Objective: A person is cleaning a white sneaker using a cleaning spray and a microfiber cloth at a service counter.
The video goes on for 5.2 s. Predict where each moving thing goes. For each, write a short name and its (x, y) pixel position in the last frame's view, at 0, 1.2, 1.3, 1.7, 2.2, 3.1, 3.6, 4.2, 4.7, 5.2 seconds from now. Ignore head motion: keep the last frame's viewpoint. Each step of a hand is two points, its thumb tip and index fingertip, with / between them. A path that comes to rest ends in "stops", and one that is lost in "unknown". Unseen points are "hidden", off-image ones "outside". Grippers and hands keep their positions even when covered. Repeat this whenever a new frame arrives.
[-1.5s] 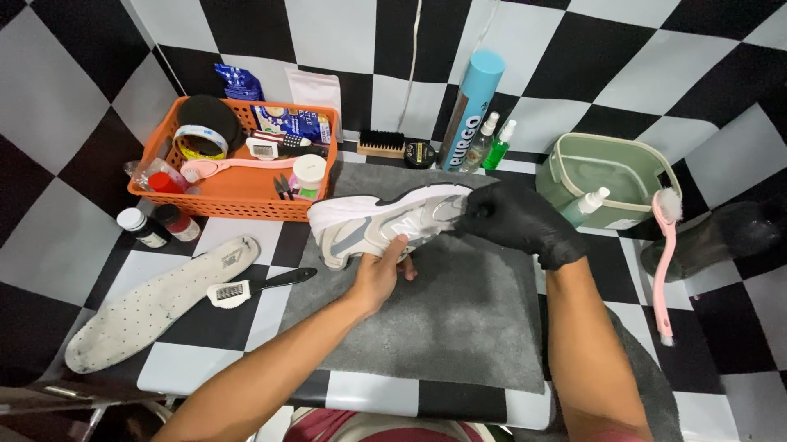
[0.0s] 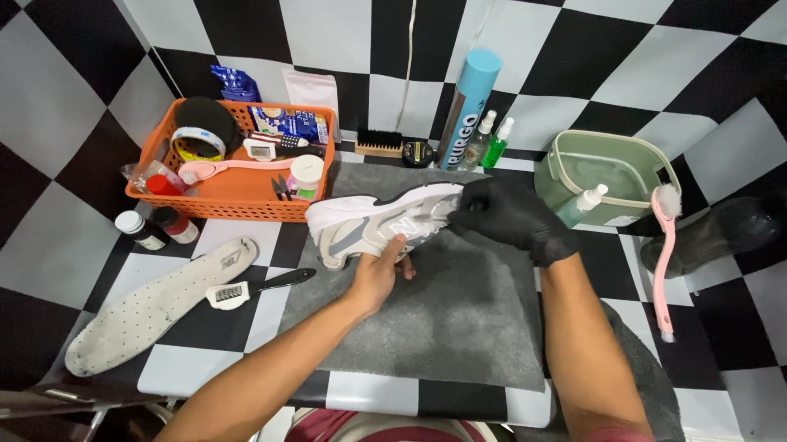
white and grey sneaker: (389, 222) (392, 224) (393, 226) (434, 235) (435, 231) (423, 228) stops
small clear-handled toothbrush: (440, 221) (455, 167) (458, 144) (488, 176) (477, 209) (459, 216) (450, 239) (464, 228) (457, 237) (455, 240)
left hand: (400, 231)/(416, 257) (402, 235)/(421, 247) (405, 237)/(423, 250) (433, 250)/(439, 263) (419, 237)/(428, 221) (403, 218)/(408, 223) (409, 224)/(412, 222) (405, 223)/(413, 228) stops
right hand: (452, 221)/(458, 218) (458, 181)/(459, 158) (473, 169)/(471, 146) (506, 193)/(501, 172) (483, 235)/(490, 223) (468, 217)/(469, 209) (463, 241)/(474, 233) (471, 235)/(479, 230) (472, 241)/(481, 238) (474, 241)/(477, 237)

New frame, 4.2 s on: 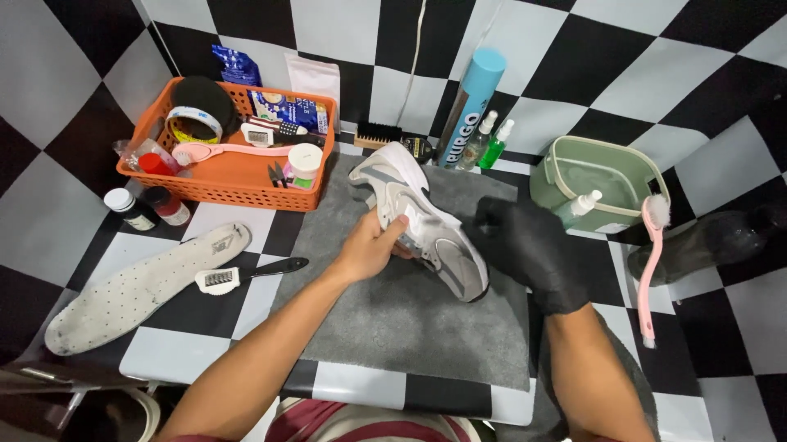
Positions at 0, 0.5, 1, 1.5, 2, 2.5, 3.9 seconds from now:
small clear-handled toothbrush: (460, 222) (453, 231) (450, 234) (446, 243) (453, 236) (465, 220) (474, 194)
right hand: (466, 229)/(474, 226) (468, 236)/(476, 234) (469, 236)/(473, 232) (467, 239)/(471, 235) (469, 234)/(476, 232) (472, 233)/(477, 231) (497, 205)/(502, 203)

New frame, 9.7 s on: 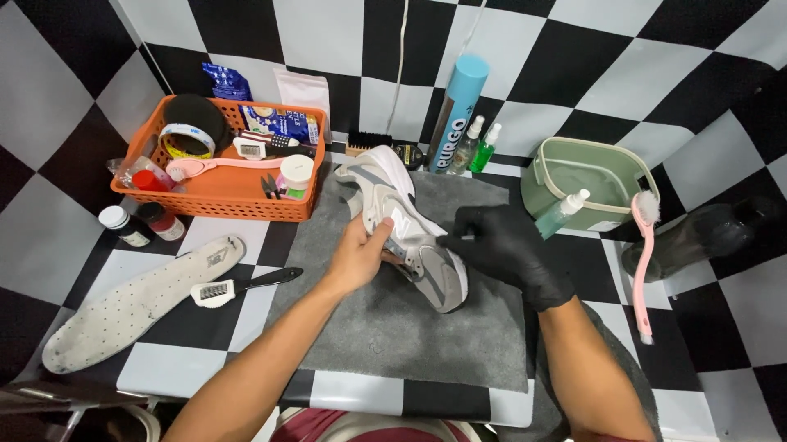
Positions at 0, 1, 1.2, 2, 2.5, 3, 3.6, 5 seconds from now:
small clear-handled toothbrush: (430, 239) (440, 223) (441, 224) (441, 222) (433, 233) (433, 237) (434, 235) (429, 243)

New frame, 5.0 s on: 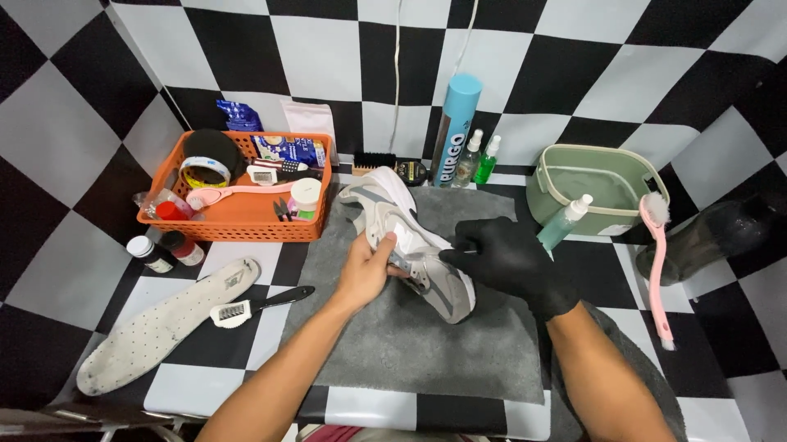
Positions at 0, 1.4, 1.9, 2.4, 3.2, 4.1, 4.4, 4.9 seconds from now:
small clear-handled toothbrush: (432, 254) (433, 253) (432, 255) (433, 254) (442, 236) (435, 254) (441, 239) (442, 234)

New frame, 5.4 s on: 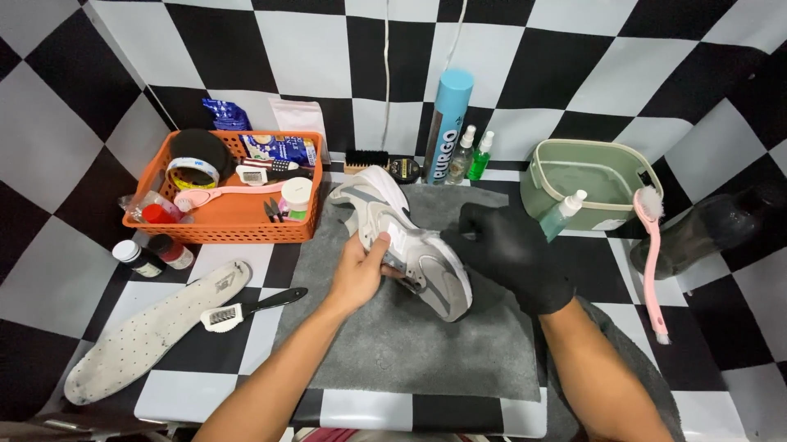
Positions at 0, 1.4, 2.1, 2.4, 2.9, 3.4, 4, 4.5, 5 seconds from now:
small clear-handled toothbrush: (434, 233) (432, 243) (432, 237) (427, 251) (427, 255) (426, 255) (435, 239) (432, 243) (428, 253)

